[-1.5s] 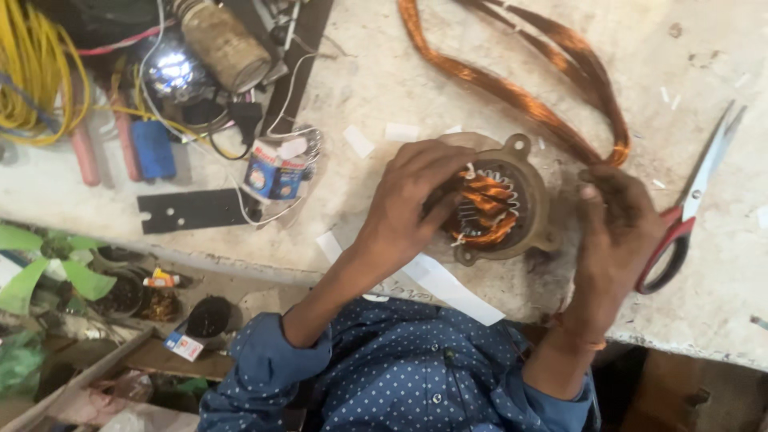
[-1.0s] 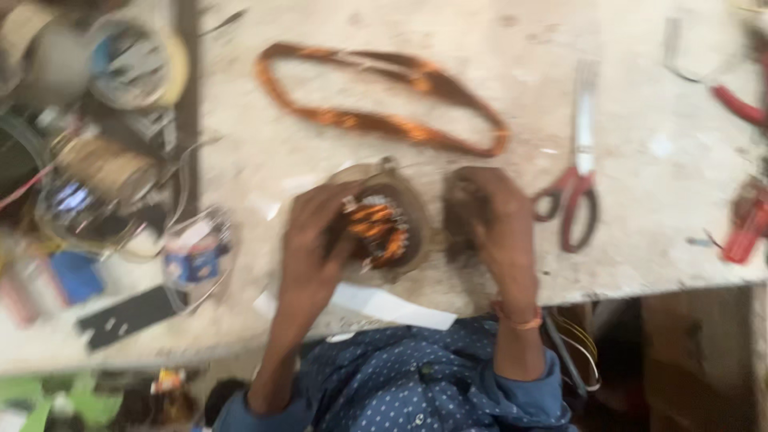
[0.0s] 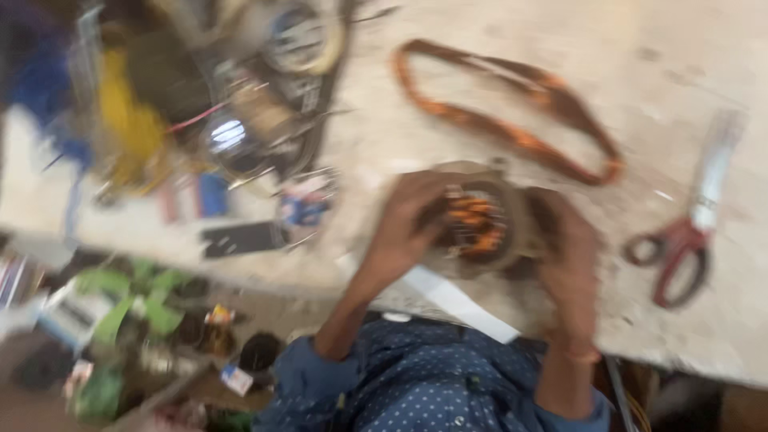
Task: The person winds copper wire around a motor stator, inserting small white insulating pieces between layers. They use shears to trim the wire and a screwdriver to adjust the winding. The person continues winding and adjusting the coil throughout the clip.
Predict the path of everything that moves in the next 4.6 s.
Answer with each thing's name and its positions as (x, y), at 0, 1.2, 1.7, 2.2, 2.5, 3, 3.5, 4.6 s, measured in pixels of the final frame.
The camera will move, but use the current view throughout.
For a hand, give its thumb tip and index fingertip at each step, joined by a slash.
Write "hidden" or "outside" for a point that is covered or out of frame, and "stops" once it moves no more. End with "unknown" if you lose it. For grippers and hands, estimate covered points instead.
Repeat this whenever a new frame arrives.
motor stator with copper windings: (480, 220) (445, 209) (438, 211) (457, 208) (428, 205) (433, 193) (436, 185) (440, 188)
screwdriver with translucent handle: hidden hidden hidden (601, 167) (577, 244) (511, 232) (513, 228) (528, 222)
left hand: (443, 218)/(455, 182) (414, 207)/(429, 153) (401, 208)/(406, 155) (468, 258)/(443, 220) (441, 241)/(409, 201) (435, 234)/(407, 194) (440, 226)/(414, 186) (444, 225)/(418, 187)

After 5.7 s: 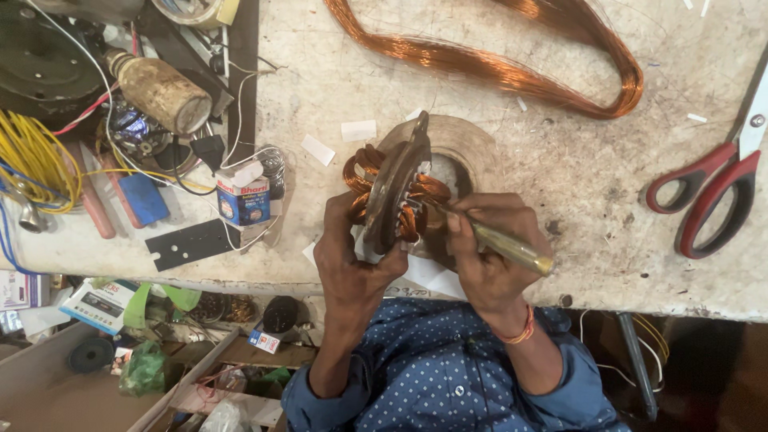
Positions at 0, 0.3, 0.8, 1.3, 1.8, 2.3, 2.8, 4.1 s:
motor stator with copper windings: (395, 190) (395, 195) (396, 202) (397, 227) (411, 254) (407, 261) (397, 245) (390, 233)
screwdriver with translucent handle: (492, 239) (494, 241) (559, 254) (494, 188) (486, 199) stops
left hand: (403, 237)/(365, 194) (402, 242)/(366, 201) (397, 253)/(365, 210) (402, 278)/(359, 234) (438, 297)/(389, 270) (361, 292)/(369, 272) (365, 252)/(352, 215) (340, 238)/(337, 228)
right hand: (460, 209)/(476, 213) (459, 214)/(477, 218) (549, 244)/(542, 224) (502, 217)/(519, 206) (406, 356)/(462, 253) (459, 285)/(457, 225) (438, 243)/(437, 233) (390, 242)/(440, 206)

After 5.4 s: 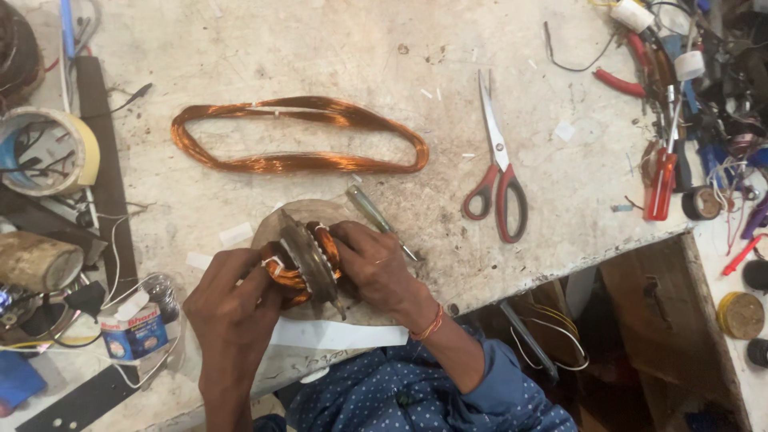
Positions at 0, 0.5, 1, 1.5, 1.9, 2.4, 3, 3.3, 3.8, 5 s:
motor stator with copper windings: (306, 262) (308, 262) (316, 259) (316, 255) (315, 252) (324, 248) (322, 243) (323, 245) (325, 249) (312, 249)
left hand: (271, 280)/(274, 265) (272, 281)/(274, 268) (288, 280)/(287, 272) (283, 273)/(285, 264) (290, 271)/(284, 265) (300, 271)/(296, 268) (297, 269)/(296, 252) (297, 268)/(295, 257) (295, 271)/(299, 254) (278, 275)/(271, 273)
right hand: (331, 257)/(322, 231) (331, 260)/(322, 237) (340, 257)/(330, 234) (339, 253)/(330, 228) (343, 250)/(332, 221) (348, 242)/(336, 218) (346, 237)/(333, 214) (348, 240)/(337, 214) (356, 234)/(347, 228) (306, 260)/(317, 226)

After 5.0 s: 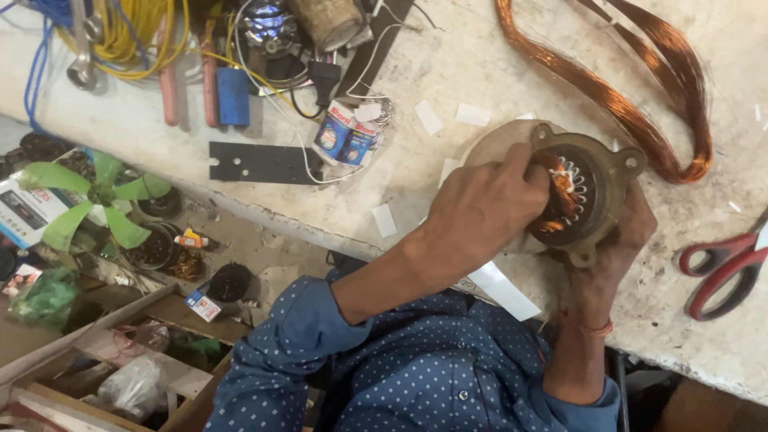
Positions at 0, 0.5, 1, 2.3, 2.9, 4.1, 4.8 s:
motor stator with copper windings: (576, 192) (569, 172) (575, 168) (572, 175) (574, 169) (579, 170) (573, 164)
left hand: (515, 190)/(515, 184) (514, 180)/(511, 177) (521, 185)/(518, 172) (522, 177)/(511, 182) (528, 167)/(538, 86) (526, 153)/(560, 103) (434, 153)/(448, 117)
right hand: (561, 198)/(588, 173) (549, 180)/(583, 155) (559, 174)/(585, 159) (572, 187)/(593, 161) (554, 173)/(605, 143) (564, 175)/(607, 135) (624, 212)/(652, 175)

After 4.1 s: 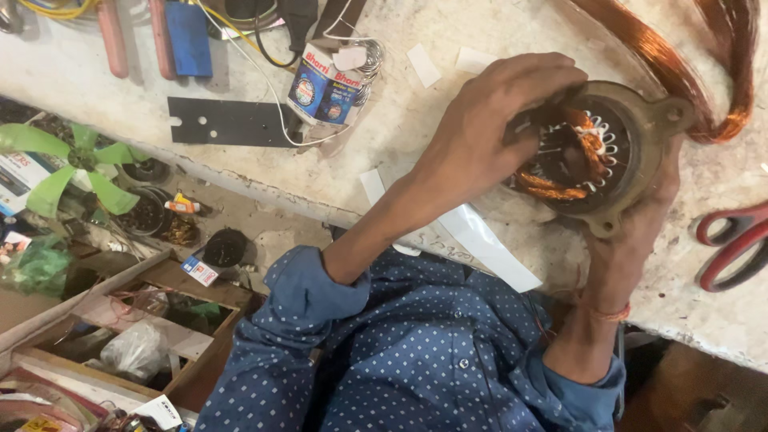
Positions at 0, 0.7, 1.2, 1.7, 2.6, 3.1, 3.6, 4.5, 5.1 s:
red-handled scissors: (734, 240) (734, 240) outside outside outside (452, 218) (449, 205) (458, 214) (460, 203)
small white insulating paper piece: hidden hidden (434, 136) (452, 121) (457, 108) (440, 101) (433, 100) (441, 106) (449, 120)
left hand: (532, 129)/(577, 71) (425, 132)/(442, 88) (436, 148)/(444, 119) (461, 124)/(466, 94) (457, 115)/(458, 91) (444, 109)/(434, 88) (444, 105)/(437, 87) (445, 113)/(439, 92) (456, 128)/(451, 106)
right hand: (575, 159)/(630, 110) (639, 199)/(677, 158) (703, 219)/(759, 198) (708, 215)/outside outside (419, 295)/(429, 242) (417, 279)/(435, 242) (431, 309)/(435, 244) (423, 288)/(430, 235)

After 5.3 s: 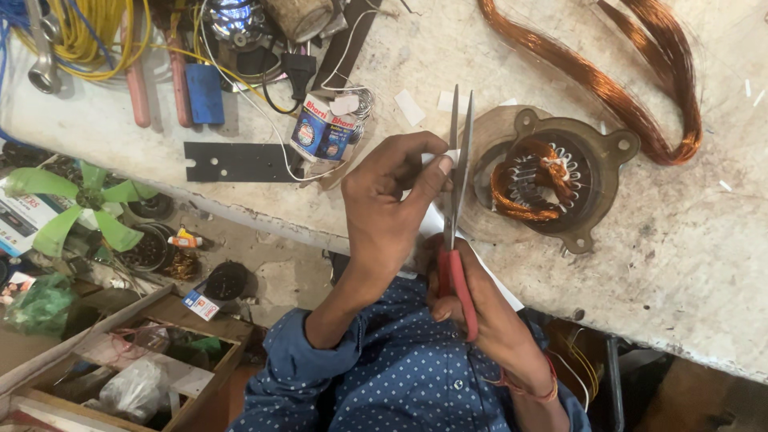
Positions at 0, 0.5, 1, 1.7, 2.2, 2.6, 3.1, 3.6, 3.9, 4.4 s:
red-handled scissors: (454, 230) (451, 231) (552, 270) (750, 220) stops
small white insulating paper piece: (440, 157) (436, 164) (443, 152) (487, 192) (537, 225) (550, 245) (533, 233) (530, 234) (529, 241) (534, 252)
left hand: (448, 165)/(442, 148) (446, 168)/(441, 153) (439, 162)/(441, 140) (481, 191)/(482, 172) (523, 223)/(533, 198) (545, 253)/(559, 222) (504, 232)/(538, 208) (510, 230)/(521, 206) (524, 251)/(533, 216) (521, 252)/(531, 230)
right hand: (426, 312)/(430, 267) (427, 304)/(434, 270) (512, 301)/(539, 238) (668, 251)/(754, 233) (608, 271)/(637, 261) (551, 238)/(574, 235) (542, 227)/(554, 221) (523, 227)/(545, 220) (542, 227)/(550, 222) (541, 241)/(547, 239)

